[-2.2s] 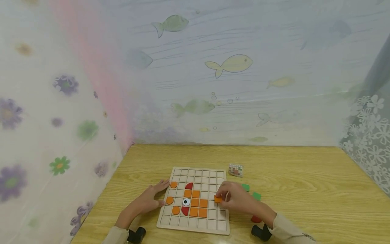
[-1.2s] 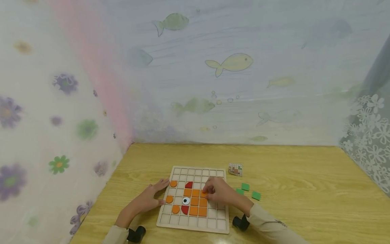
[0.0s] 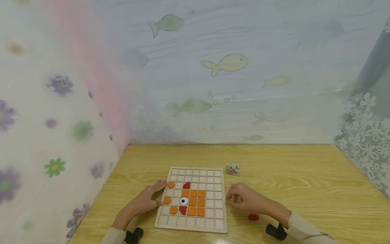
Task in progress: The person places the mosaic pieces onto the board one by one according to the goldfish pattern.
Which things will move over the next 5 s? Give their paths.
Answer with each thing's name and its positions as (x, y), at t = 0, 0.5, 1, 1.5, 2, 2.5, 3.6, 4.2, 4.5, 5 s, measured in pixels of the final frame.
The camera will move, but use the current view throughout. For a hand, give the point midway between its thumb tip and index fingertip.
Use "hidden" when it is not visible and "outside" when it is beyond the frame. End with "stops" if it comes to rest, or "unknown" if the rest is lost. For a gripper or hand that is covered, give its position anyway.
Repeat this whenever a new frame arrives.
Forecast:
red quarter-circle tile: (254, 217) (254, 217) (252, 217) (250, 216) (249, 213) (243, 211) (239, 208) (229, 205) (220, 208) (211, 210)
right hand: (226, 202) (242, 209) (249, 219) (248, 215) (243, 214) (237, 214) (234, 212) (225, 208) (216, 210) (207, 213)

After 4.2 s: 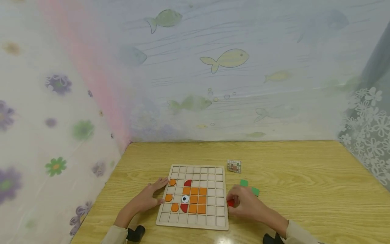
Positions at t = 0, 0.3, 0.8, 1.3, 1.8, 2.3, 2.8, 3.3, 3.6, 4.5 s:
red quarter-circle tile: (230, 203) (222, 205) (212, 208) stops
green square tile: (255, 192) (255, 192) (255, 192) (255, 192) (255, 192) (255, 192) (256, 191) (256, 190) (256, 190) (243, 182)
right hand: (226, 205) (217, 208) (208, 211) (205, 211) (206, 209) (218, 205) (234, 194) (248, 189) (251, 190) (240, 183)

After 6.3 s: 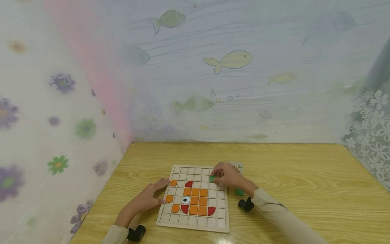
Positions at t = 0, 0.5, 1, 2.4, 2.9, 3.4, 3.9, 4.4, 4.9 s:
green square tile: (245, 185) (245, 185) (245, 185) (244, 186) (239, 184) (226, 185) (216, 185) (212, 186) (212, 185)
right hand: (211, 178) (221, 177) (237, 183) (241, 185) (237, 184) (224, 185) (213, 186) (210, 187) (211, 188)

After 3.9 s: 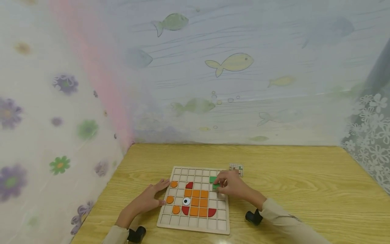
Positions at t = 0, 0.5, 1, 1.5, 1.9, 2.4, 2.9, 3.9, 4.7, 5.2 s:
green square tile: (240, 193) (240, 193) (240, 193) (240, 193) (240, 193) (240, 193) (241, 195) (240, 193) (231, 188) (224, 187)
right hand: (214, 187) (211, 188) (212, 190) (219, 189) (230, 191) (237, 194) (238, 195) (237, 192) (229, 188) (222, 188)

